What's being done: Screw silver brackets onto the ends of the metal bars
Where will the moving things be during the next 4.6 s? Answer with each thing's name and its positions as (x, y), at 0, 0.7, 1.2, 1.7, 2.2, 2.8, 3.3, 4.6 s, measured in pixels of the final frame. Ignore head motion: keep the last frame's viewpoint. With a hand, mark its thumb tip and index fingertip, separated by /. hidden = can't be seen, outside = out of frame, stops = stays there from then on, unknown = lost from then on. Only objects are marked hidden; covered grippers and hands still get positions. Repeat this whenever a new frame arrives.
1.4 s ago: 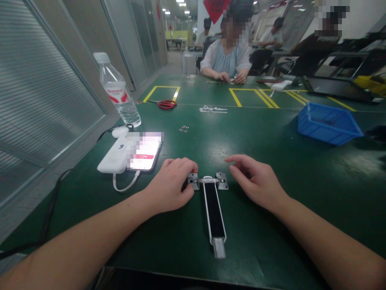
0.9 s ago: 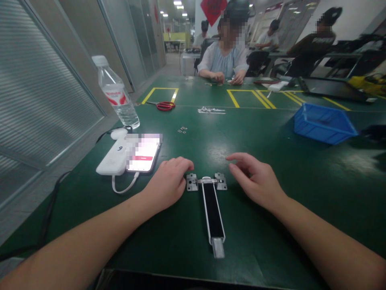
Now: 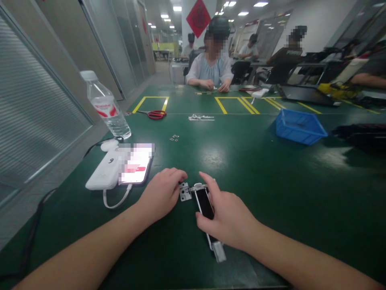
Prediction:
black and silver metal bar: (207, 214) (346, 184) (373, 189) outside outside outside outside outside
silver brackets and washers: (185, 192) (310, 169) (333, 174) (353, 179) (352, 179) (356, 179) stops
right hand: (200, 212)/(199, 173) (325, 182)/(338, 162) unknown

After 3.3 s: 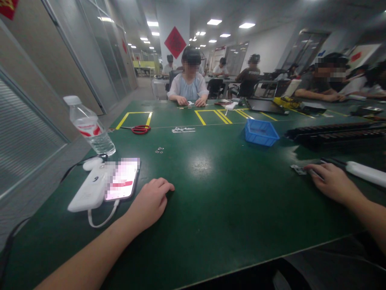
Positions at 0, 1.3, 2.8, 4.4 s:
black and silver metal bar: (323, 175) (321, 174) (339, 171) hidden
right hand: (309, 173)/(301, 166) (308, 174)/(298, 166) (326, 173)/(332, 167) unknown

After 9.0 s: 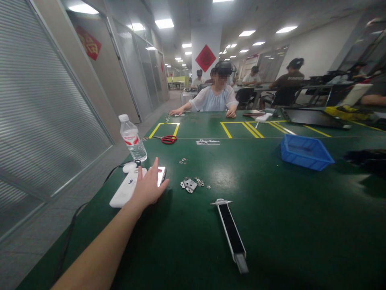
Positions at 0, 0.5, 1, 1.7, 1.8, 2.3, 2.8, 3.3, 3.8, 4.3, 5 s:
left hand: (167, 178)/(158, 158) (164, 182)/(155, 157) (163, 182)/(157, 161) (153, 177)/(160, 164) (153, 178)/(160, 164) (150, 176)/(152, 167) (149, 186)/(148, 177) (150, 177)/(146, 163) (147, 176)/(148, 164) (149, 183)/(146, 163) unknown

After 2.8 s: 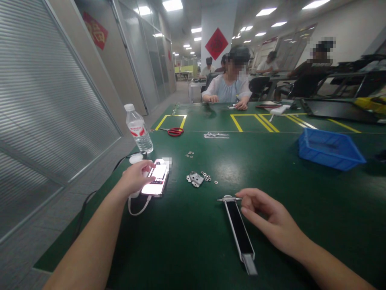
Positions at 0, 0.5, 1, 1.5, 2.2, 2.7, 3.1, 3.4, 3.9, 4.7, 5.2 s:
left hand: (154, 178)/(154, 169) (155, 169)/(151, 155) (152, 168)/(153, 156) (154, 174)/(151, 155) unknown

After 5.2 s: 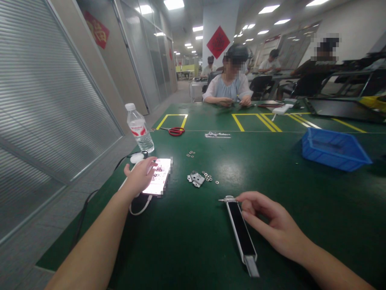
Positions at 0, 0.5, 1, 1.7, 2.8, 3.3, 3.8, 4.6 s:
left hand: (152, 168)/(157, 160) (153, 169)/(156, 159) (152, 167)/(157, 159) (150, 168)/(158, 161) (175, 175)/(167, 151) (172, 173)/(165, 151) (202, 196)/(208, 178) (200, 188)/(203, 175)
right hand: (244, 211)/(235, 204) (244, 210)/(234, 203) (243, 210)/(234, 204) (244, 211)/(234, 204) (245, 208)/(238, 196) (246, 208)/(238, 197) (236, 220)/(231, 195) (229, 220)/(224, 199)

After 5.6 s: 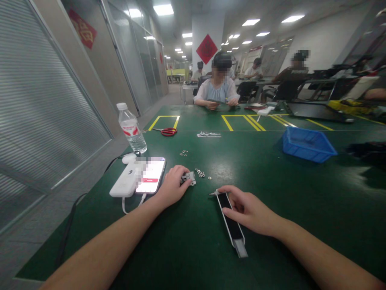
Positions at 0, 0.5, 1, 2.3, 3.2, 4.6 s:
black and silver metal bar: (231, 222) (230, 218) (230, 220) (227, 212) (225, 217) (225, 216)
small silver washer: hidden (192, 184) (192, 185) (208, 188) (205, 189) (210, 191)
left hand: (190, 180)/(190, 176) (186, 177)/(186, 177) (187, 186)/(196, 179) (205, 190)/(210, 189) (203, 190)/(209, 191) (206, 196)/(209, 186)
right hand: (223, 210)/(216, 195) (223, 209)/(216, 194) (223, 209)/(216, 195) (221, 199)/(214, 185) (217, 203)/(210, 192) (218, 204)/(211, 191)

